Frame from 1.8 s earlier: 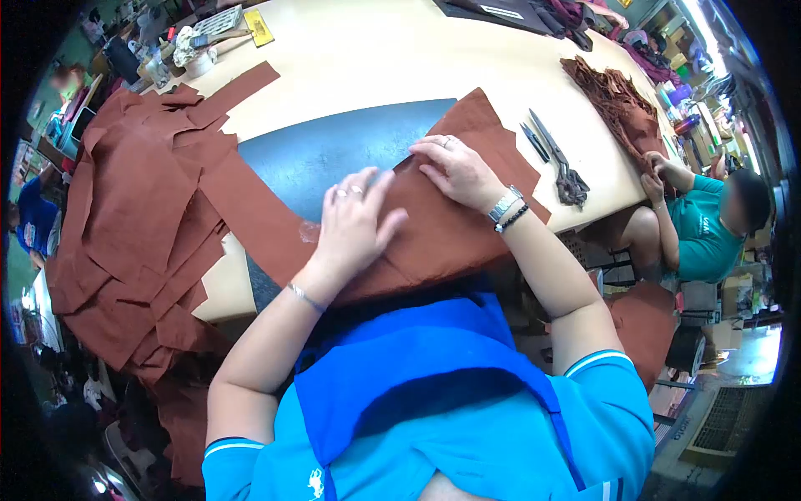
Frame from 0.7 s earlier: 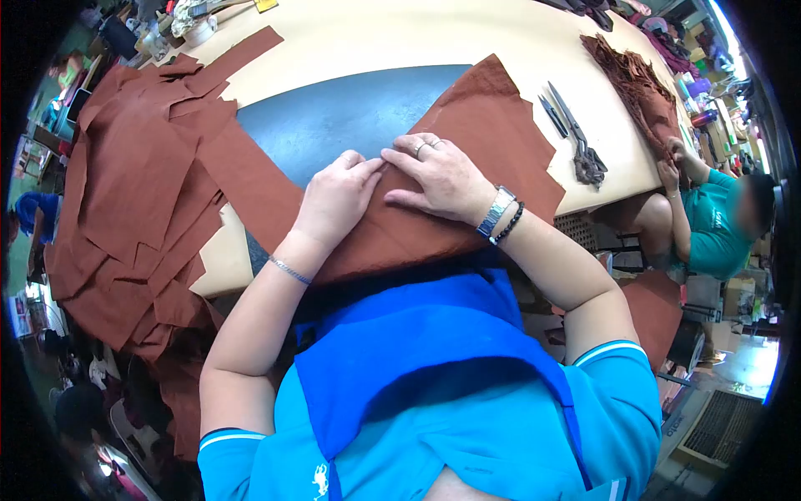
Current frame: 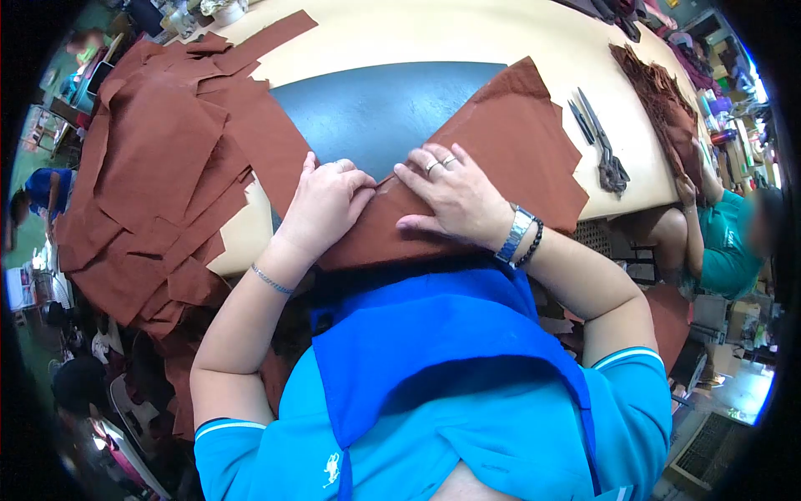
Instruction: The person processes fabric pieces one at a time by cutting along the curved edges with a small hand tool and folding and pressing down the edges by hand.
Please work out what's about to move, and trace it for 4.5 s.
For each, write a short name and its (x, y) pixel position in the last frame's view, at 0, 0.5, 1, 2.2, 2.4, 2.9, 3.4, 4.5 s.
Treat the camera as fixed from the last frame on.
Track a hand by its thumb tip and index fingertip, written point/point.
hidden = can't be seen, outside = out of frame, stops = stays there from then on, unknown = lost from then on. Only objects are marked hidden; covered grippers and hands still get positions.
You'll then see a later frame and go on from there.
rust-brown fabric panel: (432, 210) (428, 209) (426, 207) (402, 204) (327, 224) (122, 466) (202, 403) (147, 449)
left hand: (365, 189)/(370, 185) (346, 194)/(353, 191) (325, 192)/(333, 191) (307, 242)/(302, 241) (172, 256)/(188, 231) unknown
right hand: (402, 225)/(403, 164) (390, 235)/(384, 180) (383, 239)/(370, 184) (390, 216)/(386, 156) (400, 166)/(397, 123) (414, 149)/(409, 124) (414, 155)/(409, 134) unknown

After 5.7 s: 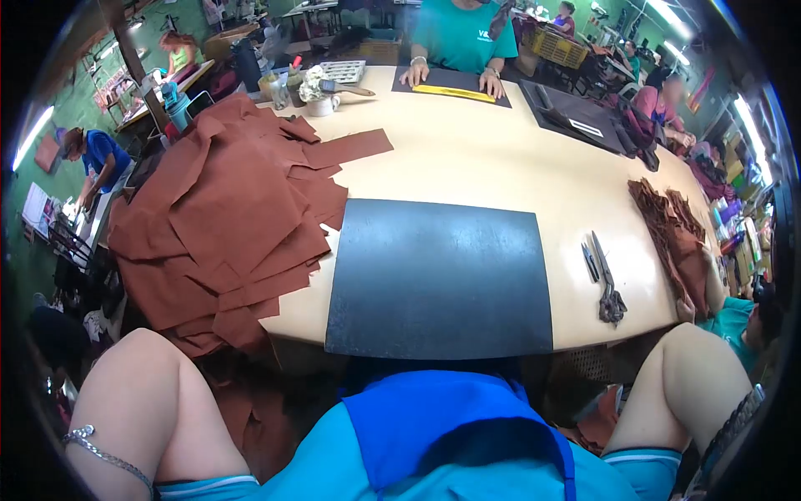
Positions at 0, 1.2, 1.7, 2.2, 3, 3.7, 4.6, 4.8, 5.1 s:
rust-brown fabric panel: (232, 194) (232, 194) (232, 194) (235, 162) (468, 273) (464, 233) (444, 219) (437, 221) (437, 221)
small black thread snips: (589, 262) (589, 262) (589, 262) (589, 262) (589, 262) (587, 260) (521, 294) (444, 300) (439, 289)
left hand: outside outside (63, 174)/(73, 141) (254, 169)/(262, 153) (341, 208)/(329, 197) (445, 257)/(446, 219) (381, 251)/(357, 233) (372, 308)/(350, 306) (399, 313)/(382, 316)

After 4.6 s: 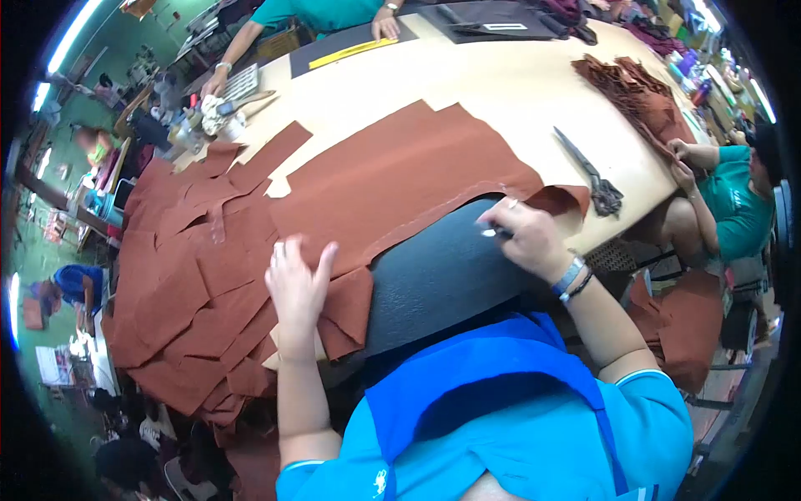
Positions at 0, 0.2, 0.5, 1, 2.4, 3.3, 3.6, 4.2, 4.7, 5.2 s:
rust-brown fabric panel: (388, 182) (382, 187) (381, 188) (399, 169) (395, 163) (410, 158) (410, 158) (396, 182) (365, 184) (367, 183)
small black thread snips: (497, 230) (417, 271) (406, 262) (436, 270) (418, 233) (420, 234) (424, 235) (459, 206) (491, 209) (457, 218)
left hand: (333, 249)/(303, 241) (352, 308)/(331, 314) (378, 303)/(363, 313) (365, 213)/(381, 208) (370, 239)/(372, 224) (370, 239)/(366, 218) (371, 240)/(369, 219) (321, 293)/(297, 262) (421, 215)/(418, 208) (416, 206)/(413, 206)
right hand: (496, 230)/(487, 219) (410, 278)/(412, 269) (383, 277)/(394, 263) (413, 284)/(425, 271) (414, 214)/(401, 240) (413, 217)/(406, 240) (415, 216)/(407, 242) (443, 222)/(457, 204) (487, 179)/(467, 191) (455, 200)/(437, 214)

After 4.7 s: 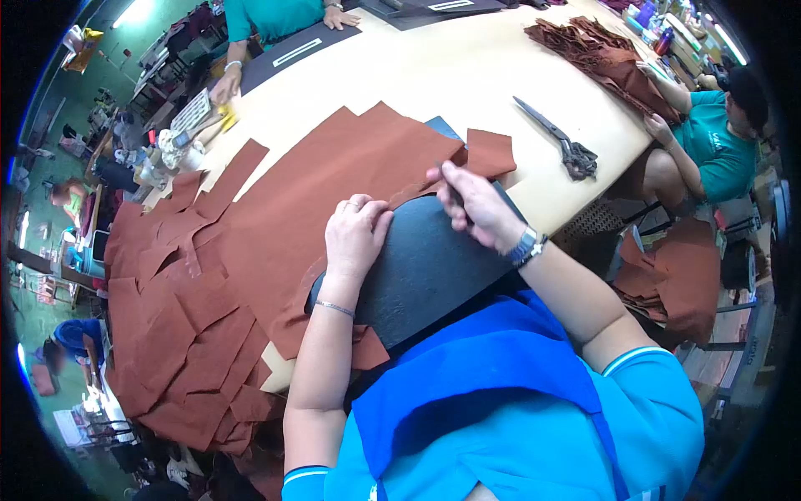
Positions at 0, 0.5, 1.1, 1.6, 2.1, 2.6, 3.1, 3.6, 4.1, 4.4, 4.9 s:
rust-brown fabric panel: (325, 190) (328, 189) (324, 190) (313, 178) (312, 217) (319, 258) (344, 256) (357, 257) stops
small black thread snips: (454, 194) (422, 210) (418, 211) (491, 168) (543, 139) stops
left hand: (385, 213)/(381, 206) (378, 204)/(375, 205) (378, 204)/(373, 206) (360, 224)/(360, 215) (335, 167)/(303, 167) (387, 311)/(330, 280) (432, 225)/(410, 195) (427, 209)/(420, 184) (414, 199)/(421, 181) (406, 199)/(409, 194) (398, 202)/(405, 197)
right hand: (446, 163)/(428, 179) (418, 190)/(402, 208) (417, 193)/(402, 212) (467, 162)/(451, 172) (436, 216)/(439, 179) (470, 191)/(469, 178) (494, 141)/(481, 135) (442, 184)/(426, 179) (443, 187)/(436, 185) (449, 185)/(438, 184) (444, 200)/(427, 189)

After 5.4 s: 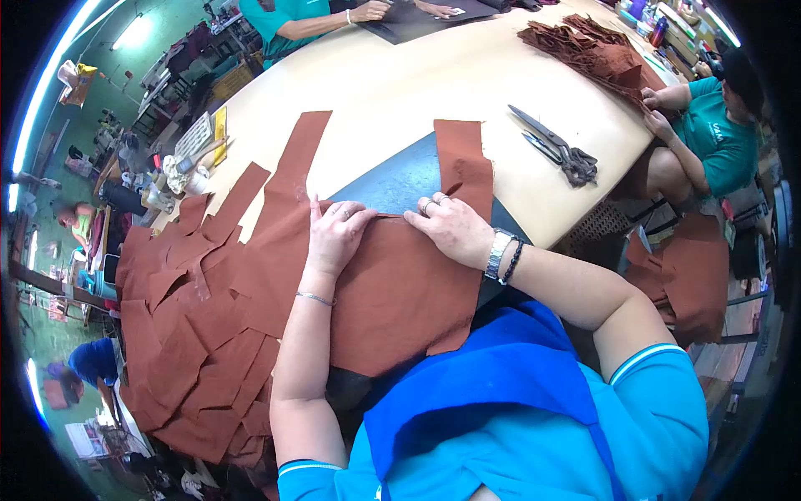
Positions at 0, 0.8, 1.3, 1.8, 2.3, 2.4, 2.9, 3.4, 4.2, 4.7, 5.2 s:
rust-brown fabric panel: (357, 276) (354, 279) (432, 252) (442, 249) (444, 258) (444, 261) (439, 278) (431, 281) (427, 283) (428, 281) (420, 289)
left hand: (365, 218)/(370, 215) (357, 207)/(358, 197) (400, 307)/(377, 251) (395, 260)/(379, 237) (388, 273)/(388, 263) (389, 274)/(388, 263) (381, 299)/(379, 289) (368, 308)/(368, 297) (341, 323)/(346, 317) (339, 324)/(342, 316) (363, 369)/(341, 376)
right hand: (428, 228)/(415, 216) (438, 229)/(424, 220) (451, 135)/(442, 123) (421, 211)/(406, 198) (425, 259)/(399, 223) (424, 263)/(401, 217) (412, 294)/(390, 256) (401, 316)/(384, 284) (401, 337)/(372, 298) (394, 352)/(362, 305) (409, 316)/(385, 274)

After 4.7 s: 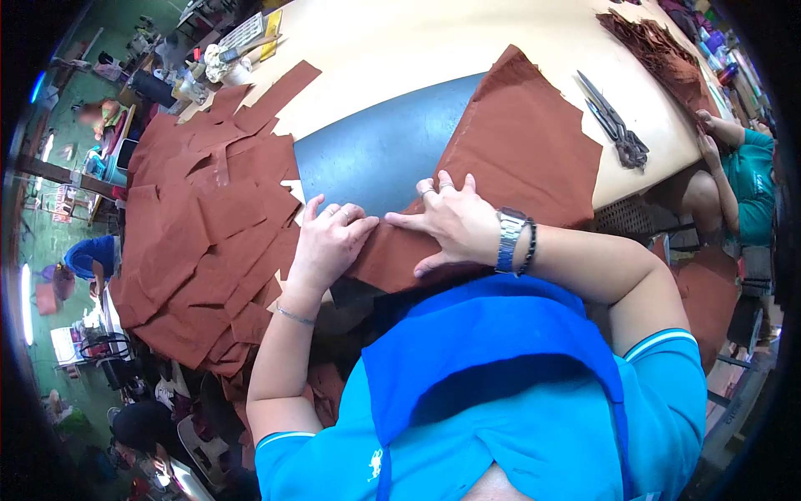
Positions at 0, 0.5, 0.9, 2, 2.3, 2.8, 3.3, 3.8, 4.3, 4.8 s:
rust-brown fabric panel: (469, 207) (459, 213) (425, 217) (288, 445) (258, 427) stops
rust-brown fabric panel: (169, 250) (169, 250) (169, 250) (169, 250) (169, 250) (167, 243) (411, 144) (411, 151) (480, 143) (412, 98)
left hand: (366, 229)/(372, 222) (383, 282)/(356, 286) (323, 259)/(321, 236) (245, 374)/(243, 374) (182, 362)/(169, 367) (221, 191)/(211, 171) (345, 303)/(361, 295) (361, 219)/(352, 214) (485, 240)/(465, 210) (282, 177)/(309, 163)
right hand: (419, 271)/(396, 214) (444, 237)/(430, 186) (421, 215)/(413, 168) (436, 161)/(432, 146) (435, 162)/(430, 145) (438, 154)/(435, 141) (508, 101)/(508, 85) (494, 96)/(501, 95) (508, 59)/(517, 56) (542, 40)/(527, 53)

